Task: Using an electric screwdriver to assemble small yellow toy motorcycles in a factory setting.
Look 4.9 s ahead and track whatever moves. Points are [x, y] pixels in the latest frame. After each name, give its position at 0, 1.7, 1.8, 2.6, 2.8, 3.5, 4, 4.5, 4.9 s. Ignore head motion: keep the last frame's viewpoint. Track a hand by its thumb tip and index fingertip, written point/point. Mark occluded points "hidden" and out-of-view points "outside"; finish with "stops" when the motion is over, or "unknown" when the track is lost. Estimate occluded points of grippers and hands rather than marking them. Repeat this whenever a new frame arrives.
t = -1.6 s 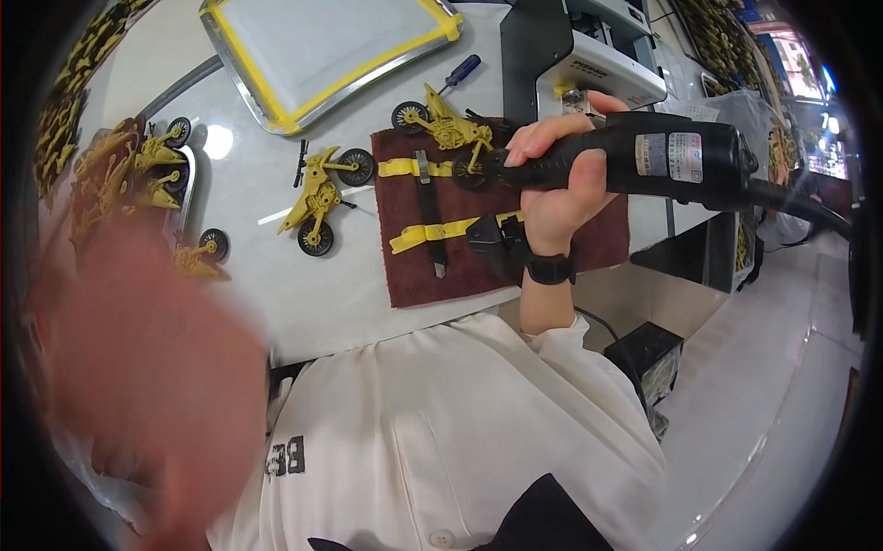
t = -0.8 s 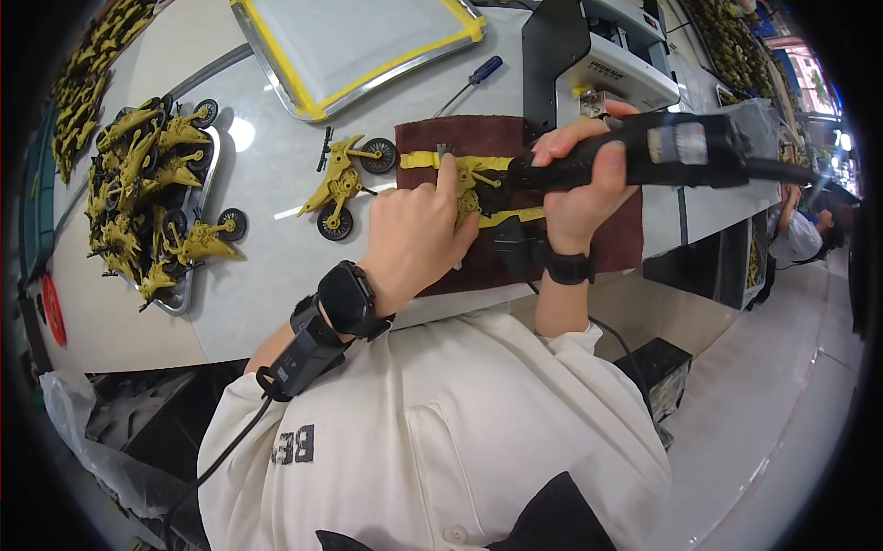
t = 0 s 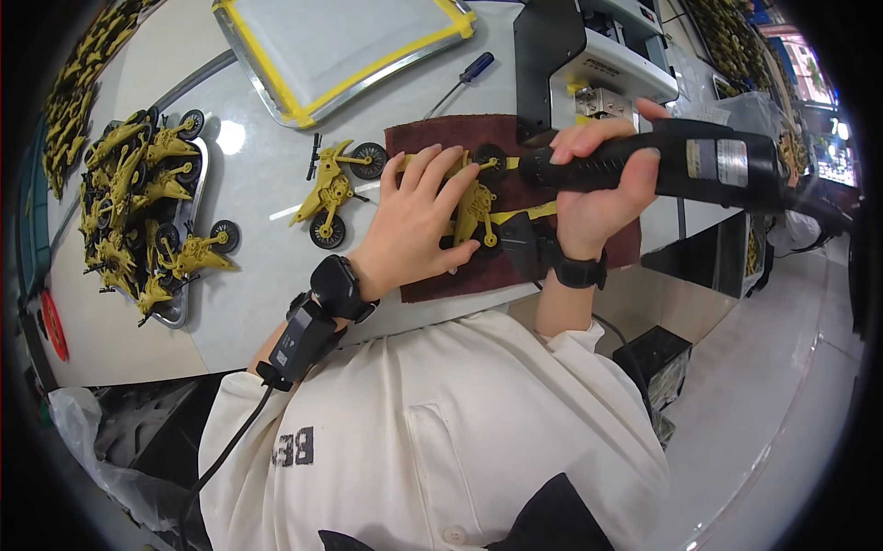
black electric screwdriver: [655, 163] [672, 288] [666, 288] [625, 265] [652, 254] [658, 270] [585, 268] [548, 252] [614, 259]
left hand: [467, 241]/[478, 167] [466, 252]/[479, 162] [466, 251]/[480, 162] [468, 254]/[477, 160] [470, 253]/[478, 162] [464, 244]/[477, 159] [465, 244]/[477, 162] [463, 240]/[467, 153] [466, 240]/[476, 157]
right hand: [652, 157]/[638, 98] [680, 315]/[694, 205] [671, 317]/[687, 208] [565, 263]/[604, 197] [645, 265]/[656, 194] [656, 326]/[658, 180] [532, 297]/[564, 185] [471, 286]/[513, 187] [633, 329]/[638, 158]

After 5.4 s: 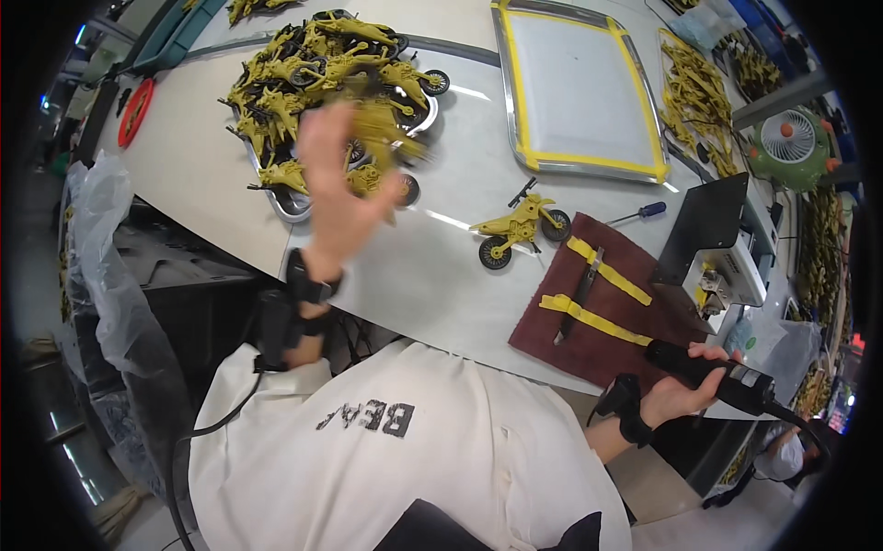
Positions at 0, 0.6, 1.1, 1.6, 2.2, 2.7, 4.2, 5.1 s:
black electric screwdriver: [711, 375] [709, 375] [709, 375] [705, 378] [737, 416] [781, 334] [709, 335] [719, 327]
yellow toy motorcycle: [375, 127] [374, 83] stops
yellow toy motorcycle: [519, 223] [519, 223] [519, 223] [509, 222] [600, 291] stops
yellow toy motorcycle: [366, 179] [366, 179] [352, 149] [347, 154] stops
left hand: [394, 171]/[353, 106] [373, 195]/[338, 144] [372, 160]/[341, 111] [468, 245]/[542, 211] [564, 313]/[625, 263] [576, 325]/[614, 262] [572, 315]/[615, 254] [573, 318]/[614, 253]
right hand: [721, 366]/[735, 344] [728, 365]/[738, 346] [729, 368]/[736, 353] [722, 394]/[732, 353] [742, 476]/[775, 395] [809, 389]/[810, 306] [713, 399]/[713, 285] [736, 403]/[738, 274]

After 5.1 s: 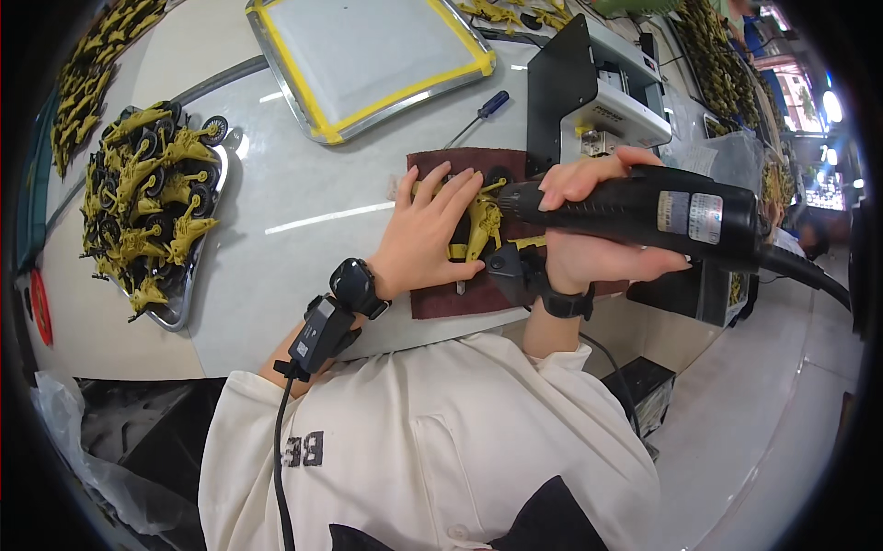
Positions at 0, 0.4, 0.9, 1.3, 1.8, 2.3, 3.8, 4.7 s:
black electric screwdriver: [629, 211] [590, 163] [707, 169] [647, 191] [618, 144] [697, 211] [616, 287] [681, 226]
right hand: [694, 287]/[626, 141] [633, 222]/[554, 124] [770, 200]/[721, 133] [714, 256]/[645, 133] [667, 178]/[589, 110] [749, 273]/[708, 147] [626, 370]/[612, 235] [742, 288]/[699, 176]

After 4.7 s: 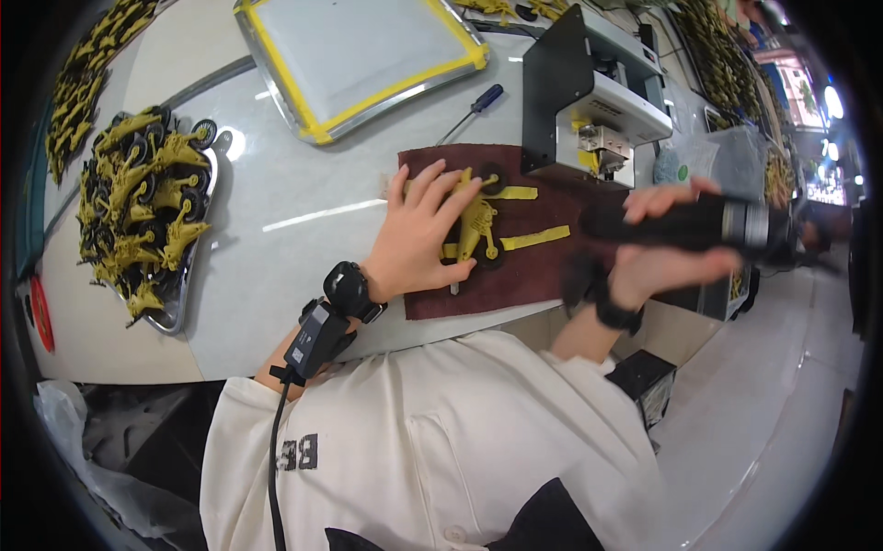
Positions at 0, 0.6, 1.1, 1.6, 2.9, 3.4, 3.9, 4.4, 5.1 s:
black electric screwdriver: [683, 225] [714, 165] [618, 283] [577, 280] [652, 199] [648, 204] [643, 195] [647, 177] [629, 131]
metal tray piled with toy motorcycles: [145, 216] [145, 216] [145, 216] [145, 216] [145, 216] [147, 204] [132, 201] hidden hidden
right hand: [746, 292]/[702, 172] [782, 205]/[731, 123] [670, 370]/[618, 202] [589, 364]/[547, 212] [673, 184]/[648, 177] [662, 189]/[657, 169] [657, 183]/[656, 163] [647, 168]/[636, 154] [607, 157]/[608, 141]

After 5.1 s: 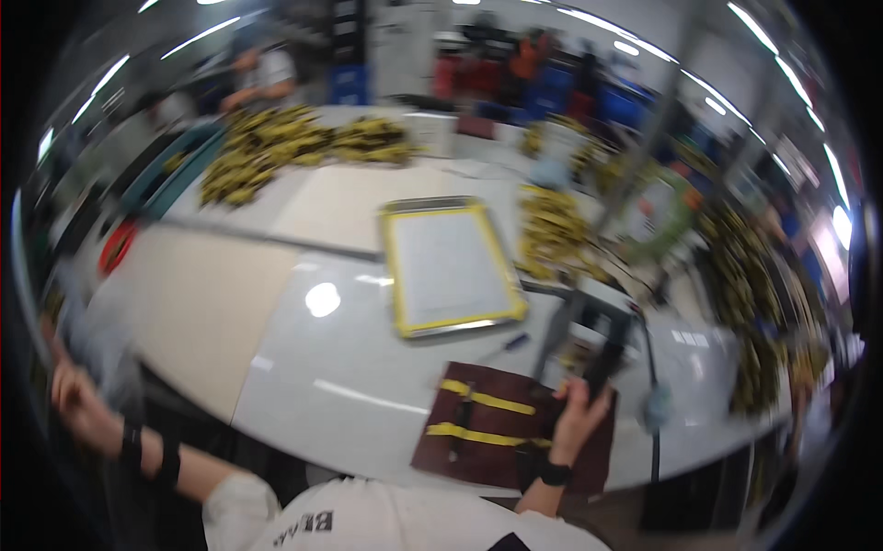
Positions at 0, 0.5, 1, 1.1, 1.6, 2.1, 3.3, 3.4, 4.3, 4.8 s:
black electric screwdriver: [603, 364] [591, 376] [594, 377] [593, 374] [590, 376] [605, 383] [615, 388] [617, 387] [617, 387] [619, 394]
yellow-taped metal tray: [450, 266] [450, 266] [450, 266] [450, 266] [450, 266] [460, 261] [428, 266] [428, 269] [269, 127] [194, 111]
empty steel tray: hidden hidden [270, 293] [269, 299] [271, 309] stops
right hand: [581, 382]/[589, 373] [576, 382]/[602, 370] [578, 383]/[602, 372] [578, 382]/[601, 371] [581, 381]/[604, 371] [589, 385]/[611, 375] [609, 384]/[610, 379] [610, 383]/[611, 379] [614, 381]/[614, 377] [614, 387]/[618, 379]

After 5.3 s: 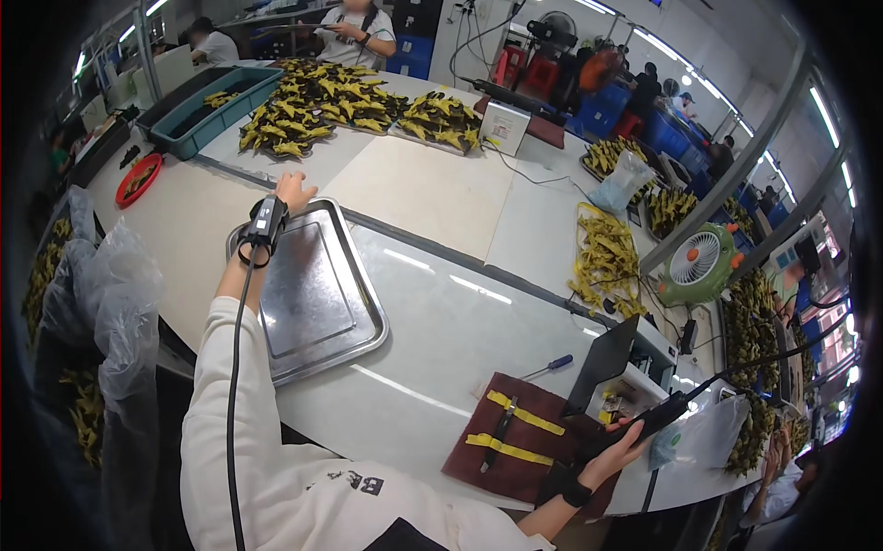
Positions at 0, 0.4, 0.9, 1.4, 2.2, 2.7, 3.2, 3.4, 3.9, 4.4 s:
empty steel tray: [309, 292] [285, 287] [253, 277] stops
metal tray piled with toy motorcycles: [284, 132] [284, 132] [284, 132] [284, 132] [246, 175] [229, 200] [243, 199] [277, 203] [353, 219] [393, 244]
left hand: [315, 189]/[301, 175] [297, 223]/[268, 203] [296, 179]/[275, 159] [337, 177]/[319, 164] [277, 198]/[261, 189] [270, 211]/[261, 198] [286, 215]/[285, 206] [333, 220]/[332, 212] [427, 248]/[425, 240] [463, 291]/[453, 279]

